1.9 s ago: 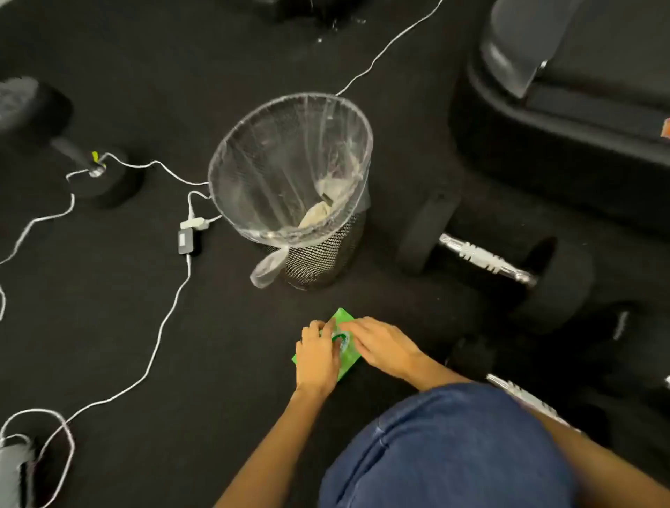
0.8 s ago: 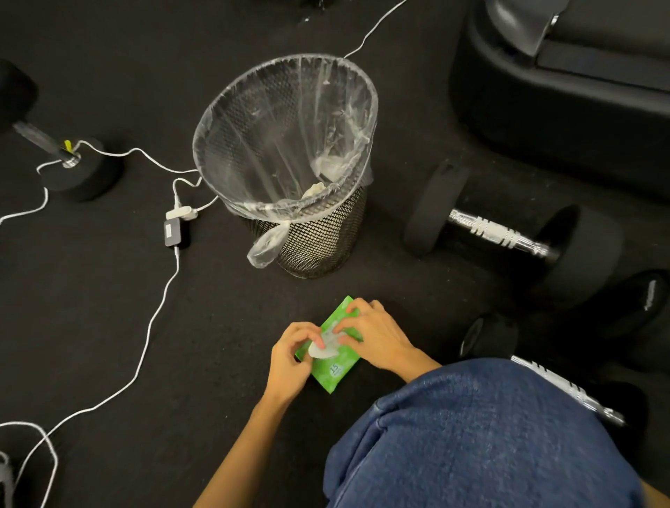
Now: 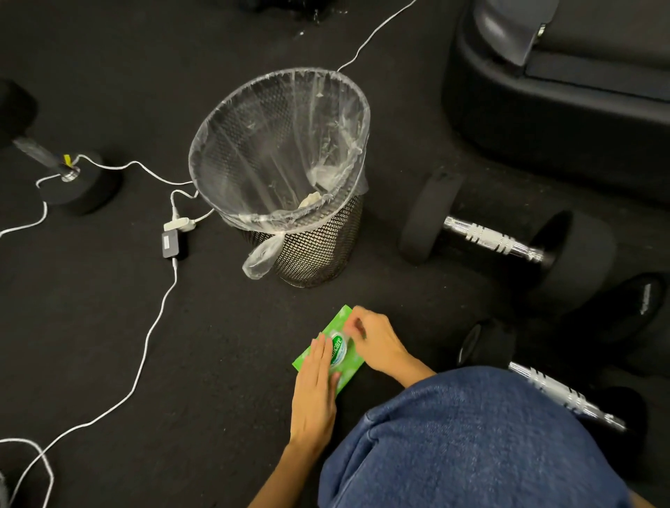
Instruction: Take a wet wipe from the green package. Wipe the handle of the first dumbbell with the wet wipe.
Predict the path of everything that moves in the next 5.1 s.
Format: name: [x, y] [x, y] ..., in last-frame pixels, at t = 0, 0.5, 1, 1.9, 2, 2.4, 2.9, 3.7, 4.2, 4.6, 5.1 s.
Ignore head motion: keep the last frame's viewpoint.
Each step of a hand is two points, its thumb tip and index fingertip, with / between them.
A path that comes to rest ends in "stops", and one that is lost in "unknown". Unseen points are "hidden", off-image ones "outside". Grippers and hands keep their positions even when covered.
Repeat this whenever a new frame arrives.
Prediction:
green wet wipe package: [333, 351] [338, 346] [384, 336] stops
white wet wipe: [358, 317] [394, 284] [486, 262] [485, 246] [490, 245] [485, 195] [460, 223] [463, 224] [453, 228] [459, 226] [453, 229]
left hand: [335, 375]/[327, 339] [354, 365]/[351, 345] [492, 257]/[488, 244] [471, 234]/[475, 229] [474, 232]/[477, 227] [455, 188]/[453, 157] [450, 195]/[448, 171] stops
right hand: [350, 326]/[351, 328] [384, 267]/[394, 263] [486, 256]/[483, 248] [506, 231]/[491, 233] [502, 220]/[483, 224] [490, 205]/[494, 178] [464, 265]/[450, 234] [463, 238]/[465, 199] [461, 247]/[457, 211] [467, 232]/[461, 205] [462, 243]/[458, 210]

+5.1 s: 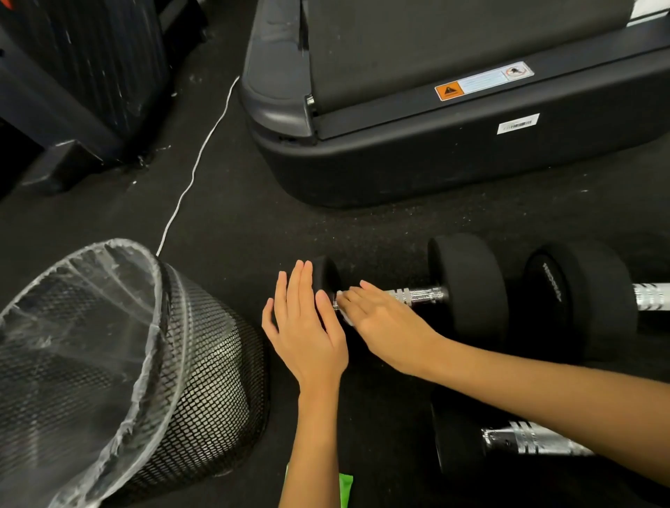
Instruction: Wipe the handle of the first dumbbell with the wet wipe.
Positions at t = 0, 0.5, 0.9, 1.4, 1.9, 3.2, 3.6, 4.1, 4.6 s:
right hand: [364, 318]/[339, 288] [361, 334]/[341, 300] [367, 335]/[360, 310] [368, 345]/[356, 316] [358, 318]/[344, 290] [361, 334]/[342, 302] [354, 315]/[350, 294] [356, 325]/[340, 293] [347, 325]/[336, 290]

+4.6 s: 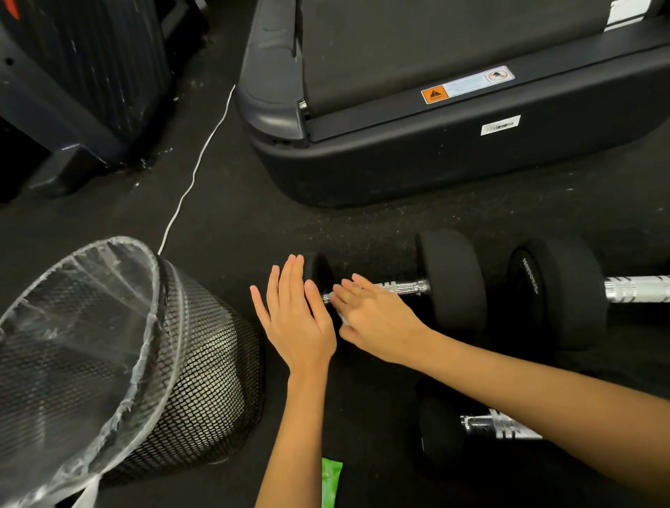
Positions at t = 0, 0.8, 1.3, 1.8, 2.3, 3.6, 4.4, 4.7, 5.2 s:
white wet wipe: [342, 311] [335, 307] [334, 304] [342, 309] [329, 300] [354, 273] [401, 290] [408, 286] [414, 285]
left hand: [304, 282]/[295, 259] [305, 278]/[296, 256] [305, 282]/[296, 259] [305, 279]/[296, 257] [305, 280]/[296, 257] [348, 280]/[353, 268] [393, 300]/[392, 271] [418, 305]/[415, 271] [411, 276]/[411, 280]
right hand: [336, 318]/[326, 285] [354, 327]/[339, 293] [350, 315]/[326, 279] [346, 306]/[325, 276] [344, 303]/[336, 294] [420, 237]/[437, 200] [422, 259]/[454, 214] stops

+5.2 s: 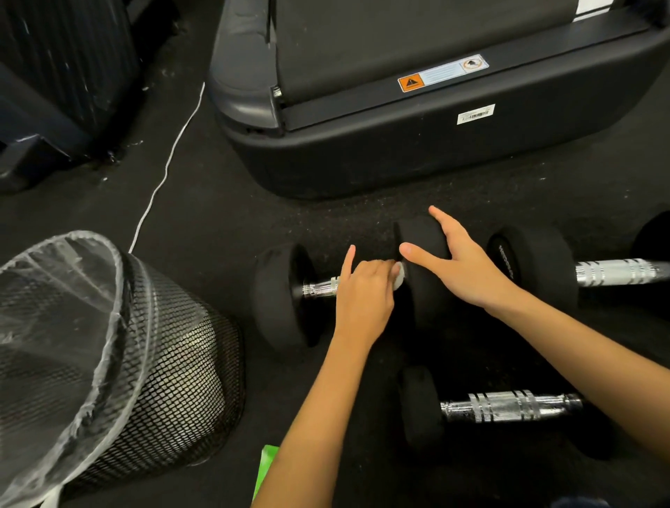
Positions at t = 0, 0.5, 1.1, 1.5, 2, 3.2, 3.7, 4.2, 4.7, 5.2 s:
white wet wipe: [394, 275] [395, 280] [395, 276] [387, 283] [387, 279] [373, 281] [388, 278] [377, 279] [382, 278] [396, 277]
left hand: [390, 266]/[391, 271] [394, 277]/[397, 262] [391, 271]/[395, 265] [373, 304]/[385, 269] [380, 293]/[390, 261] [355, 293]/[369, 268] [379, 285]/[387, 270] [372, 285]/[378, 276] [375, 287]/[383, 266] [381, 285]/[389, 261]

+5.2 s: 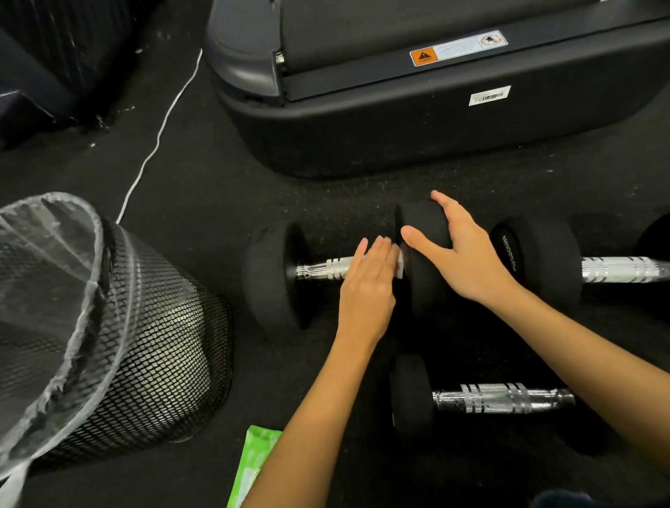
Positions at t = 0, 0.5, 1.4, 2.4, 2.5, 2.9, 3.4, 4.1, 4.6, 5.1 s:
left hand: [379, 270]/[388, 245] [382, 296]/[394, 262] [379, 273]/[392, 249] [382, 278]/[395, 262] [383, 278]/[393, 261] [377, 268]/[390, 249] [386, 277]/[395, 260] [382, 274]/[394, 247] [384, 270]/[391, 247] [383, 278]/[395, 254]

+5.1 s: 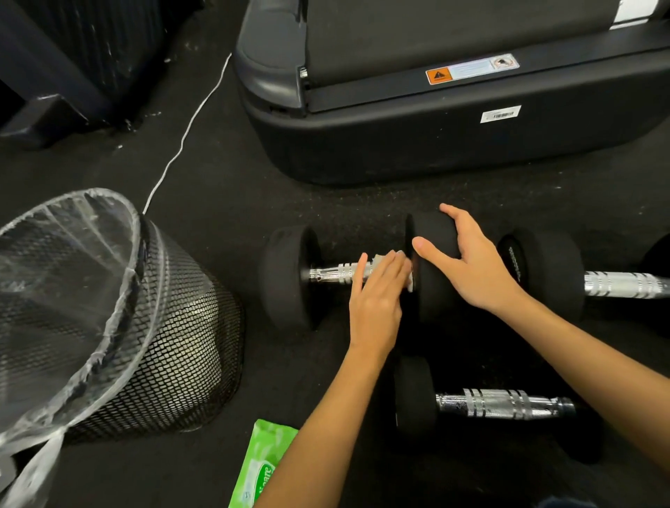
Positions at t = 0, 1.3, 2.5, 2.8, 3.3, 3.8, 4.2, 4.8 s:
white wet wipe: [395, 269] [347, 327] [360, 349] [337, 318] [329, 245] [325, 279] [323, 270] [326, 270]
left hand: [392, 282]/[404, 260] [337, 316]/[357, 301] [357, 347]/[355, 346] [328, 311]/[324, 304] [303, 271]/[286, 234] stops
right hand: [416, 239]/[444, 200] [364, 286]/[357, 315] [376, 341]/[357, 322] [340, 322]/[339, 314] [340, 246]/[333, 235] [345, 293]/[315, 275] [343, 283]/[315, 272] [339, 269]/[317, 253]

